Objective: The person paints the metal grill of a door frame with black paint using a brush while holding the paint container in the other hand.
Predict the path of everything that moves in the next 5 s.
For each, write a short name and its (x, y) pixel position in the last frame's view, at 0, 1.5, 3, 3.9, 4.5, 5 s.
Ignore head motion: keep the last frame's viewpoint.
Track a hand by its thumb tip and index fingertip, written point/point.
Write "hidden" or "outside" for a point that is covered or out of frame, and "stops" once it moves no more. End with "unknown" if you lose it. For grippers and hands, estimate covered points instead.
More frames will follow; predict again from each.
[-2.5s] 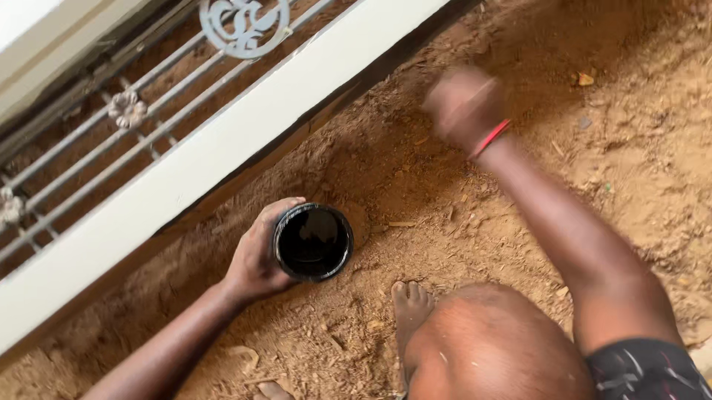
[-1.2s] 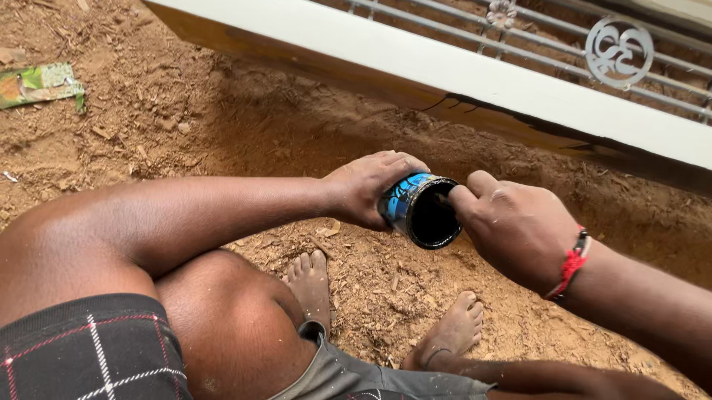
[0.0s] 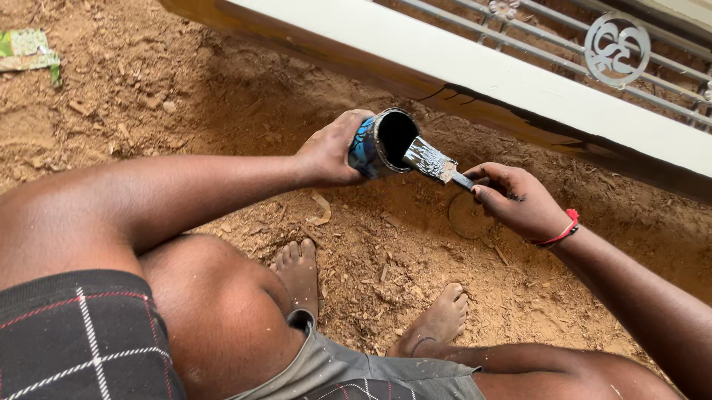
blue can of black paint: (383, 143) (373, 149) (396, 136) (440, 149) (406, 156) (385, 140)
paintbrush: (445, 169) (594, 187) (587, 191) (617, 208) (465, 160) (616, 185)
left hand: (372, 174)/(373, 114) (360, 175)/(355, 134) (386, 167)/(397, 109) (426, 179)/(436, 127) (395, 186)/(411, 139) (375, 180)/(381, 114)
right hand: (475, 192)/(462, 182) (577, 201)/(571, 200) (586, 207)/(583, 204) (597, 221)/(594, 216) (496, 180)/(491, 181) (622, 206)/(614, 202)

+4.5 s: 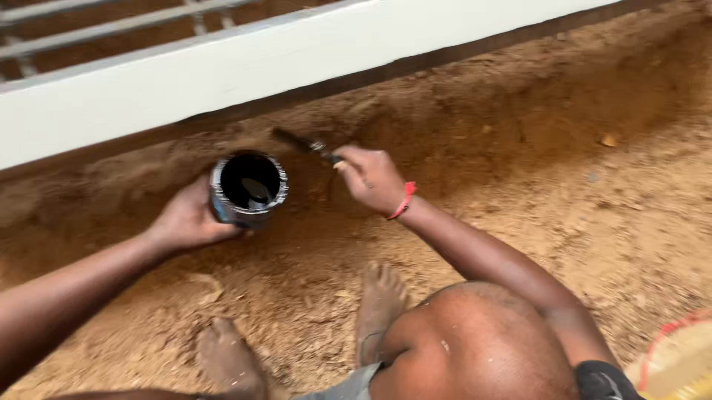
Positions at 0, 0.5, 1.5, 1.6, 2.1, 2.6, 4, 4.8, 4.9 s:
blue can of black paint: (247, 189) (204, 197) (204, 204) (208, 206) (221, 218) (202, 211) (216, 208) (214, 232) (221, 229)
paintbrush: (315, 148) (493, 68) (267, 130) (208, 153) (287, 132) (453, 83) (282, 147) (423, 88) (388, 104)
left hand: (253, 230)/(243, 164) (218, 248)/(183, 170) (210, 249)/(185, 184) (213, 248)/(189, 187) (217, 261)/(203, 199) (206, 253)/(184, 194) (205, 241)/(203, 177) (202, 262)/(202, 198) (205, 263)/(206, 198)
right hand: (360, 149)/(358, 150) (511, 89)/(500, 89) (287, 160)/(283, 147) (250, 171)/(241, 159) (308, 154)/(307, 146) (427, 112)/(416, 110) (317, 157)/(311, 156) (430, 112)/(418, 115) (395, 119)/(385, 126)

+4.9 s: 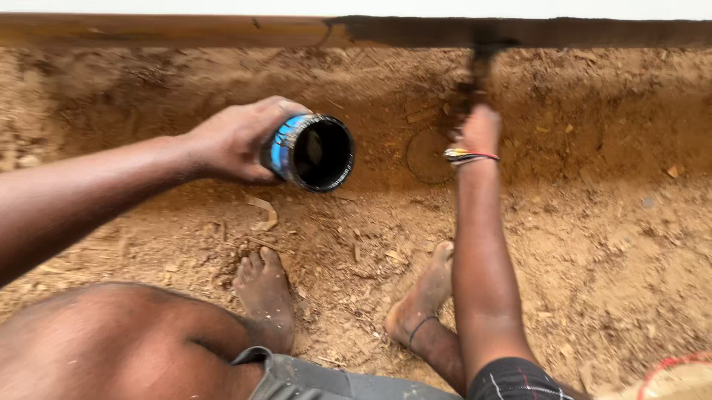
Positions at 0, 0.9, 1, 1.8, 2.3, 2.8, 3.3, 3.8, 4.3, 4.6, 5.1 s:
blue can of black paint: (311, 151) (309, 164) (298, 173) (283, 153) (291, 176) (304, 181) (265, 169) (244, 179) (226, 170) (244, 159) (208, 139)
paintbrush: (478, 76) (462, 71) (403, 72) (505, 61) (332, 90) (513, 68) (419, 66) (283, 98) (248, 182) (229, 164) (254, 142)
left hand: (285, 183)/(307, 114) (286, 206)/(306, 132) (282, 210)/(300, 131) (276, 205)/(275, 117) (282, 218)/(286, 139) (286, 220)/(296, 146) (265, 213)/(247, 136) (255, 219)/(223, 151) (247, 185)/(181, 147) (255, 174)/(195, 133) (217, 157)/(151, 120)
right hand: (479, 93)/(467, 98) (458, 91)/(451, 79) (409, 94)/(406, 76) (473, 86)/(463, 89) (361, 107)/(357, 107) (513, 93)/(506, 85) (411, 87)/(413, 74) (308, 119)/(304, 112) (273, 173)/(261, 153) (253, 169)/(255, 167) (268, 143)/(273, 137)

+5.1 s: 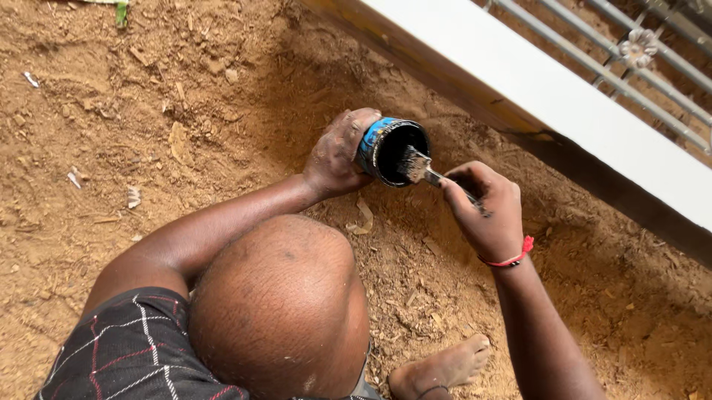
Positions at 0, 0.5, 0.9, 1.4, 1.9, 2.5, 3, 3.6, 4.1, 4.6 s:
blue can of black paint: (394, 151) (382, 127) (368, 101) (350, 92) (353, 100) (361, 110) (360, 114) (368, 124) (368, 123) (356, 117)
paintbrush: (431, 176) (418, 162) (414, 154) (424, 109) (427, 104) (456, 106) (467, 113) (494, 129) (542, 195) (501, 140)
left hand: (382, 164)/(376, 116) (374, 140)/(358, 90) (367, 126)/(335, 77) (357, 131)/(319, 75) (358, 139)/(322, 84) (364, 149)/(333, 92) (364, 155)/(339, 97) (370, 163)/(347, 103) (369, 161)/(347, 102) (362, 158)/(337, 98)
right hand: (443, 183)/(447, 181) (442, 187)/(436, 179) (444, 176)/(432, 170) (425, 142)/(428, 136) (431, 140)/(429, 139) (457, 138)/(453, 139) (469, 145)/(465, 145) (493, 159)/(487, 158) (515, 204)/(516, 201) (478, 161)/(479, 162)

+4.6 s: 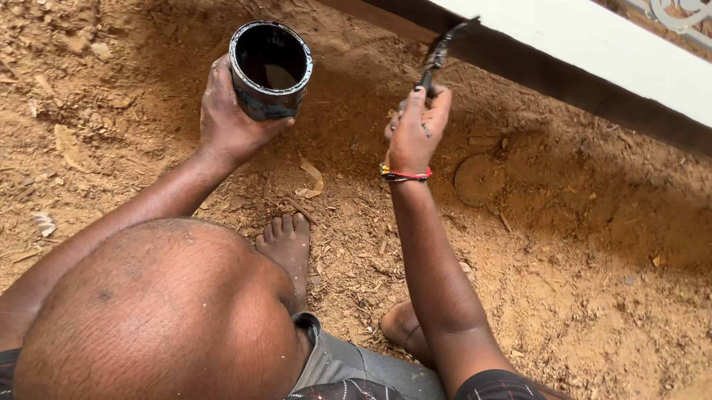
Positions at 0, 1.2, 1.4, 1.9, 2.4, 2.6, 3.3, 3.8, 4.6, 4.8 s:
blue can of black paint: (269, 69) (208, 43) (213, 40) (231, 51) (233, 46) (248, 58) (231, 55) (241, 54) (243, 44) (244, 38)
paintbrush: (436, 58) (330, 50) (430, 64) (360, 54) (501, 104) (332, 76) (374, 67) (502, 123) (452, 90) (365, 53)
left hand: (292, 116)/(238, 51) (245, 76)/(154, 18) (250, 68)/(161, 11) (254, 85)/(170, 24) (267, 88)/(177, 37) (272, 89)/(205, 32) (272, 89)/(179, 37) (266, 101)/(189, 51) (276, 73)/(203, 18) (277, 63)/(201, 16)
right hand: (416, 88)/(418, 89) (362, 93)/(357, 85) (427, 106)/(424, 93) (379, 96)/(370, 80) (473, 119)/(473, 108) (366, 104)/(363, 103) (379, 92)/(375, 101) (481, 137)/(468, 142) (435, 105)/(423, 112) (365, 80)/(363, 86)

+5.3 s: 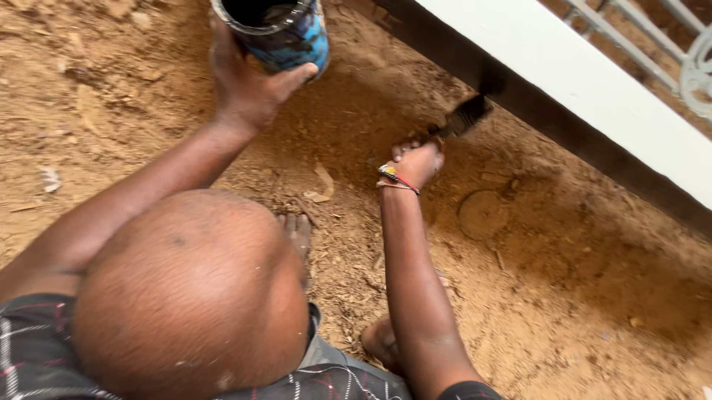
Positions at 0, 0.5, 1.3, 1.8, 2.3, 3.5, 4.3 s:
blue can of black paint: (274, 31) (263, 31) (299, 26) (289, 34) (246, 31) (307, 56) (336, 72)
paintbrush: (455, 122) (454, 118) (591, 197) (477, 111) (447, 68) (542, 155) (379, 138)
left hand: (309, 67)/(243, 2) (304, 66)/outside (327, 85)/(284, 15) (319, 92)/(265, 16) (290, 79)/(219, 19) (327, 117)/(289, 53) (341, 98)/(318, 26)
right hand: (430, 125)/(423, 124) (441, 118)/(435, 113) (561, 199)/(553, 186) (461, 135)/(460, 133) (446, 96)/(436, 93) (522, 175)/(524, 158) (400, 152)/(397, 148)

